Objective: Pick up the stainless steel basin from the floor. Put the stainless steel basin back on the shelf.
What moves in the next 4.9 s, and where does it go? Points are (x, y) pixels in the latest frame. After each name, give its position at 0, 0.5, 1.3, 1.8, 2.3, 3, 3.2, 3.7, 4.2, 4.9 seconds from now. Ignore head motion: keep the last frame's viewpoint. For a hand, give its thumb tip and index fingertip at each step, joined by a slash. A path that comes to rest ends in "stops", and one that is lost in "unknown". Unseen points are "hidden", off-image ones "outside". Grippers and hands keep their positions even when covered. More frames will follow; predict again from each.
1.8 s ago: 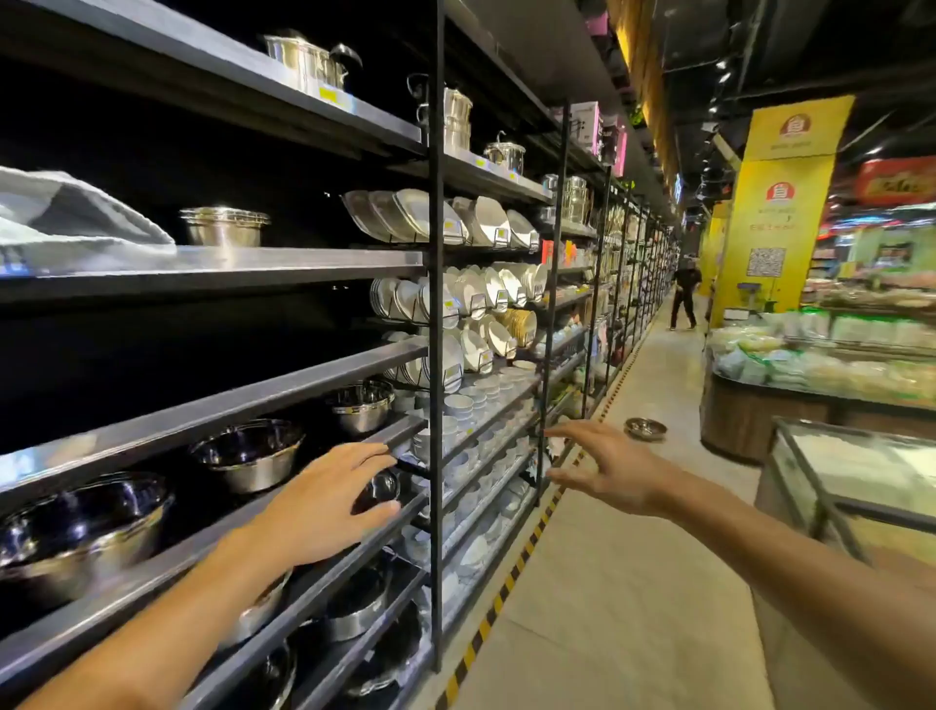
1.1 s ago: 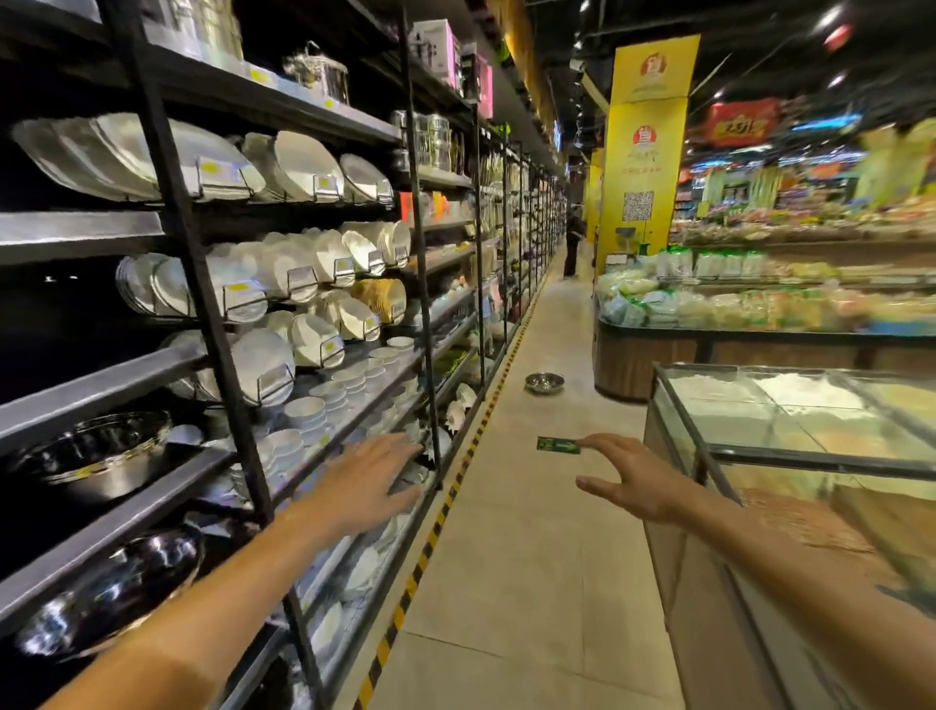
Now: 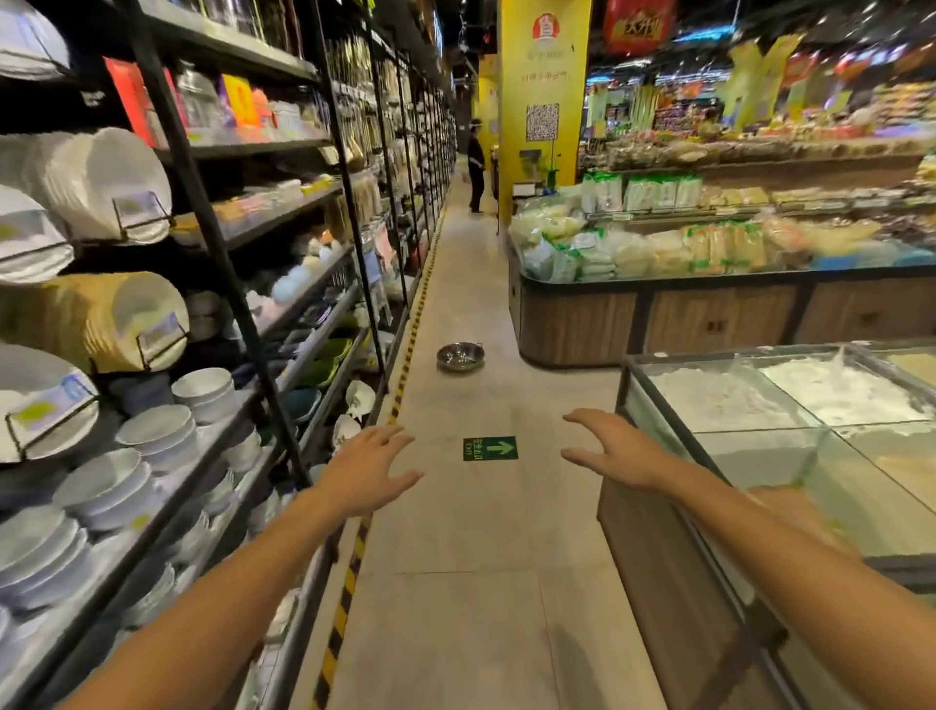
divided stainless steel basin: (459, 356) (459, 356) (459, 356) (459, 356) (459, 356) (459, 356) (459, 356) (460, 355) (453, 333) (420, 236)
left hand: (425, 467)/(412, 431) (447, 340)/(434, 327) (453, 280)/(447, 277) (452, 257)/(442, 262) (442, 250)/(434, 254) (449, 302)/(442, 312) (451, 328)/(444, 336) (450, 362)/(435, 363) (440, 337)/(426, 339) (404, 239)/(387, 234)
right hand: (560, 453)/(567, 419) (533, 321)/(534, 311) (505, 269)/(507, 267) (492, 248)/(494, 251) (478, 242)/(479, 244) (473, 293)/(473, 293) (477, 319)/(478, 319) (472, 347)/(475, 342) (467, 324)/(470, 321) (440, 226)/(439, 221)

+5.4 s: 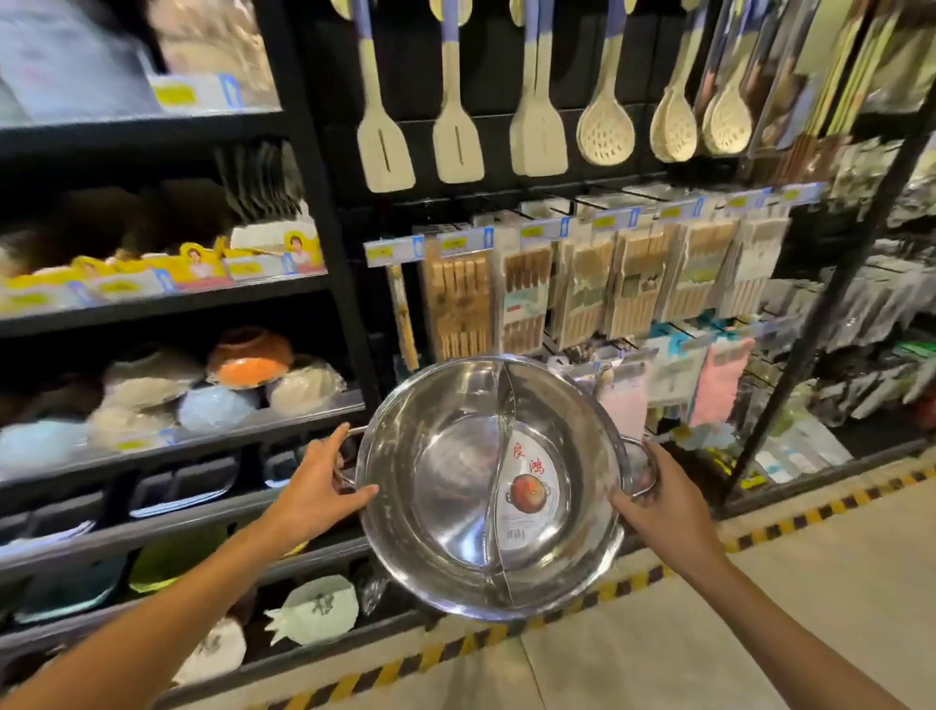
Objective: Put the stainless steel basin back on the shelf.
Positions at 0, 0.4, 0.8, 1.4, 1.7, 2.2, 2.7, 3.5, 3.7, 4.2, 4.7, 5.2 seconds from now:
divided stainless steel basin: (491, 486) (249, 553) outside outside hidden hidden hidden hidden hidden hidden outside outside
left hand: (378, 488)/(346, 422) (48, 625)/outside outside unknown
right hand: (604, 488)/(630, 443) (383, 504)/(405, 440) outside outside outside unknown

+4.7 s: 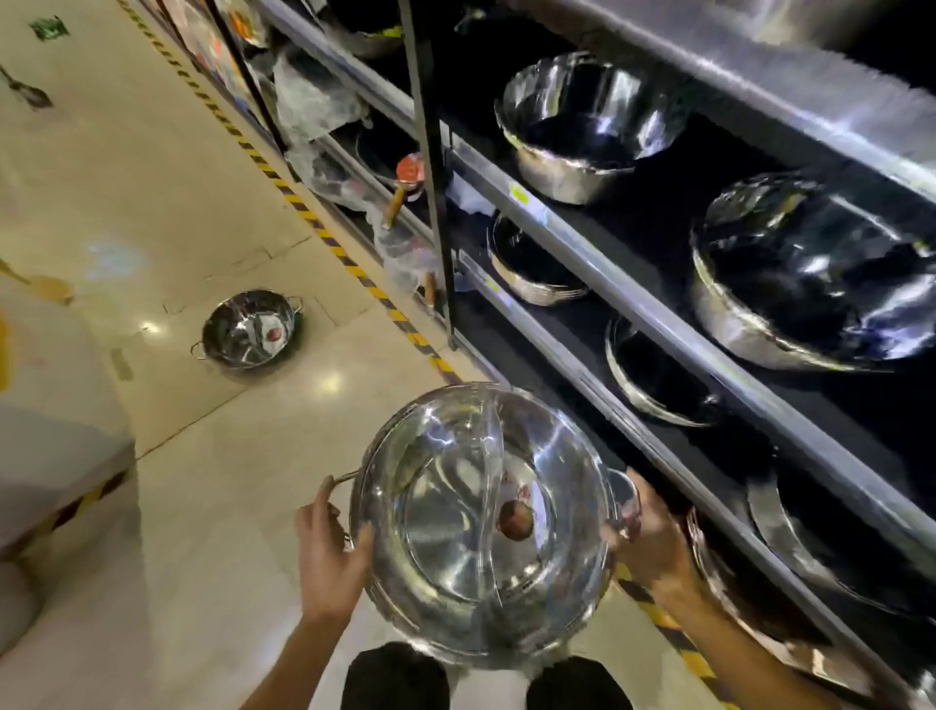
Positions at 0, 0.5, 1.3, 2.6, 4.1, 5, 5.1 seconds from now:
divided stainless steel basin: (483, 524) (506, 469) (561, 454) (601, 448) (603, 451) (582, 441) (582, 441)
left hand: (372, 520)/(332, 475) (443, 457)/(426, 431) (508, 424)/(502, 408) (559, 430)/(543, 394) (553, 459)/(566, 434) (500, 441)/(505, 414) (466, 437)/(469, 409)
right hand: (597, 524)/(623, 472) (571, 489)/(589, 465) (624, 445)/(654, 435) (636, 475)/(666, 464) (619, 482)/(638, 464) (549, 460)/(558, 437) (528, 451)/(534, 426)

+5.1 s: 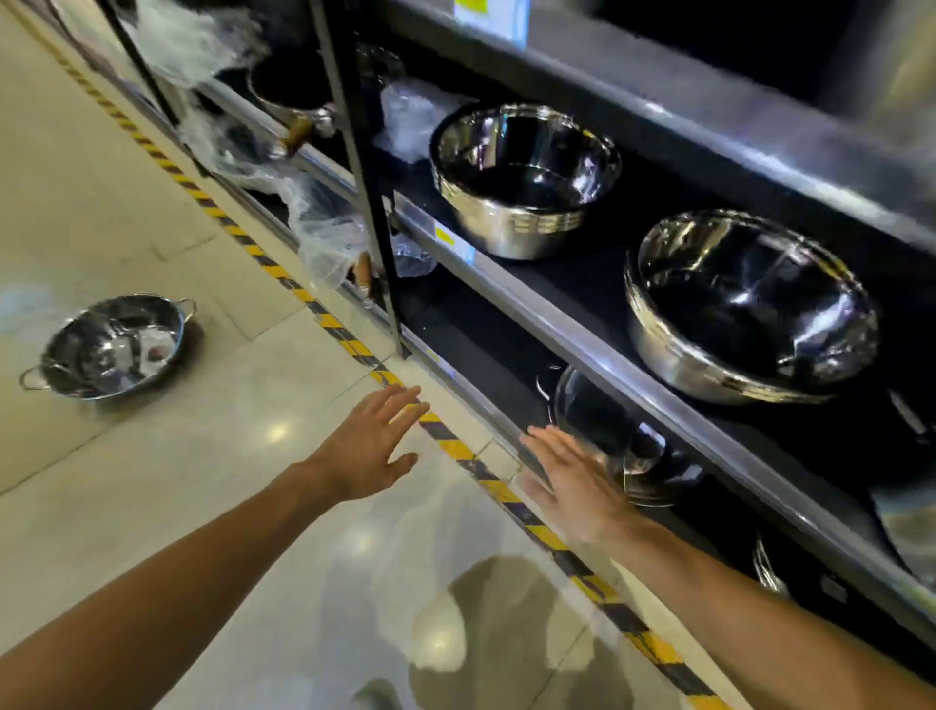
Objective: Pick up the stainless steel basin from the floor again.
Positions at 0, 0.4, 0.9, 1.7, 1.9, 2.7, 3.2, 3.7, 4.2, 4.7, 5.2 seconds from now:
divided stainless steel basin: (113, 347) (113, 347) (113, 347) (113, 347) (113, 347) (113, 347) (118, 348) (22, 269) outside outside hidden
right hand: (521, 474)/(525, 433) outside unknown

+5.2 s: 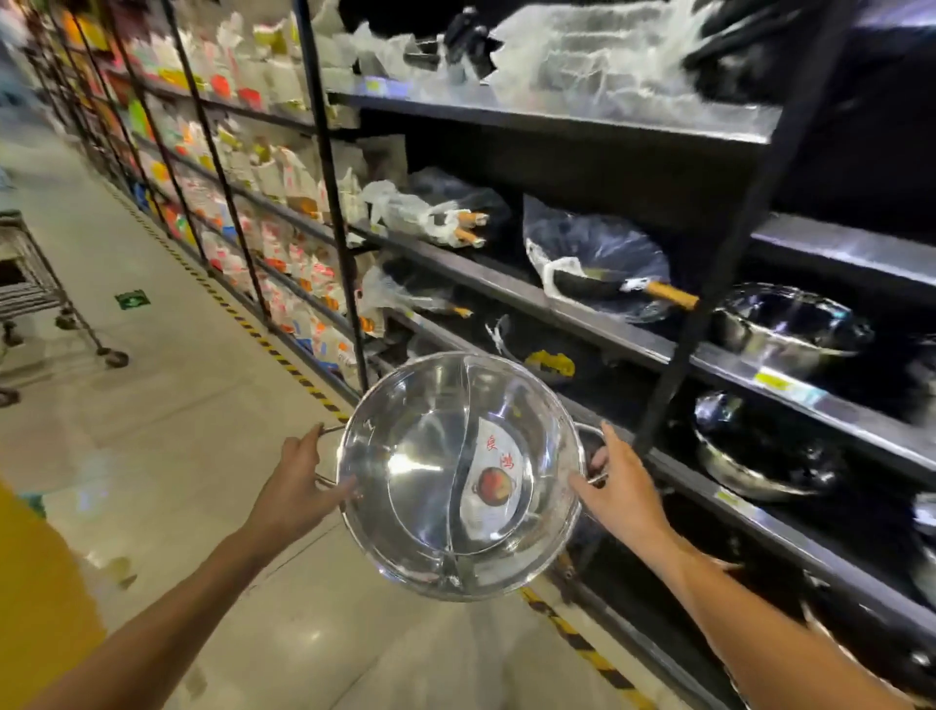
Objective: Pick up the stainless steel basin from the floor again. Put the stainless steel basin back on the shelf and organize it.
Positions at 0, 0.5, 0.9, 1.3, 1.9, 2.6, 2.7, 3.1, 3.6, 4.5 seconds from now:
divided stainless steel basin: (461, 474) outside outside (698, 654) (633, 662) (654, 629) (656, 624) (662, 612) stops
left hand: (358, 480)/(328, 425) (668, 659)/(626, 574) (675, 649)/(633, 576) (612, 622)/(585, 575) (579, 647)/(569, 619) (602, 614)/(588, 590) (605, 610)/(590, 585) (619, 609)/(592, 577) (616, 598)/(594, 576) (627, 641)/(630, 618)
right hand: (564, 470)/(607, 418) outside outside (788, 685)/(818, 658) (687, 679)/(701, 657) (710, 637)/(724, 639) (712, 636)/(727, 639) (705, 640)/(719, 627) (702, 627)/(721, 615) (680, 649)/(694, 631)

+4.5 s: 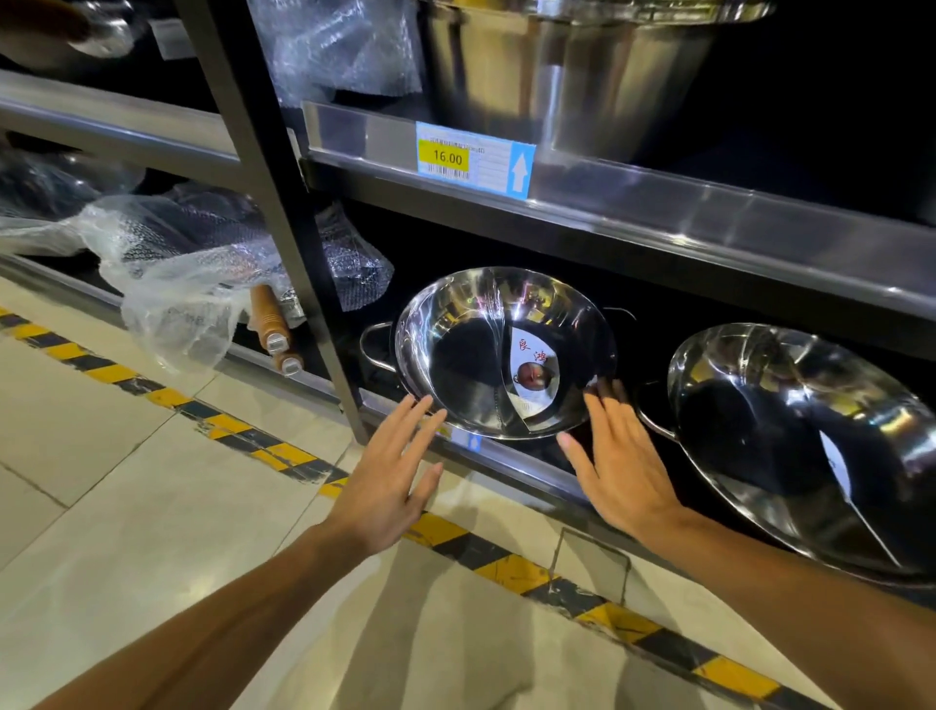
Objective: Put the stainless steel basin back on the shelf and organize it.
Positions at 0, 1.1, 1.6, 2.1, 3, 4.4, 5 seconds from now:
divided stainless steel basin: (812, 447) (812, 447) (812, 447) (812, 447) (854, 462) (887, 443) (887, 442)
divided stainless steel basin: (505, 353) (506, 321) (506, 325) (500, 319) (535, 334) stops
left hand: (440, 462)/(441, 409) (461, 425)/(455, 373) (449, 409)/(439, 365) (450, 412)/(440, 365) (726, 533)/(707, 461) (732, 513)/(750, 451) (566, 420)/(540, 378)
right hand: (564, 436)/(590, 391) (541, 420)/(570, 361) (536, 443)/(541, 378) (529, 439)/(541, 373) outside outside (852, 571)/(853, 500)

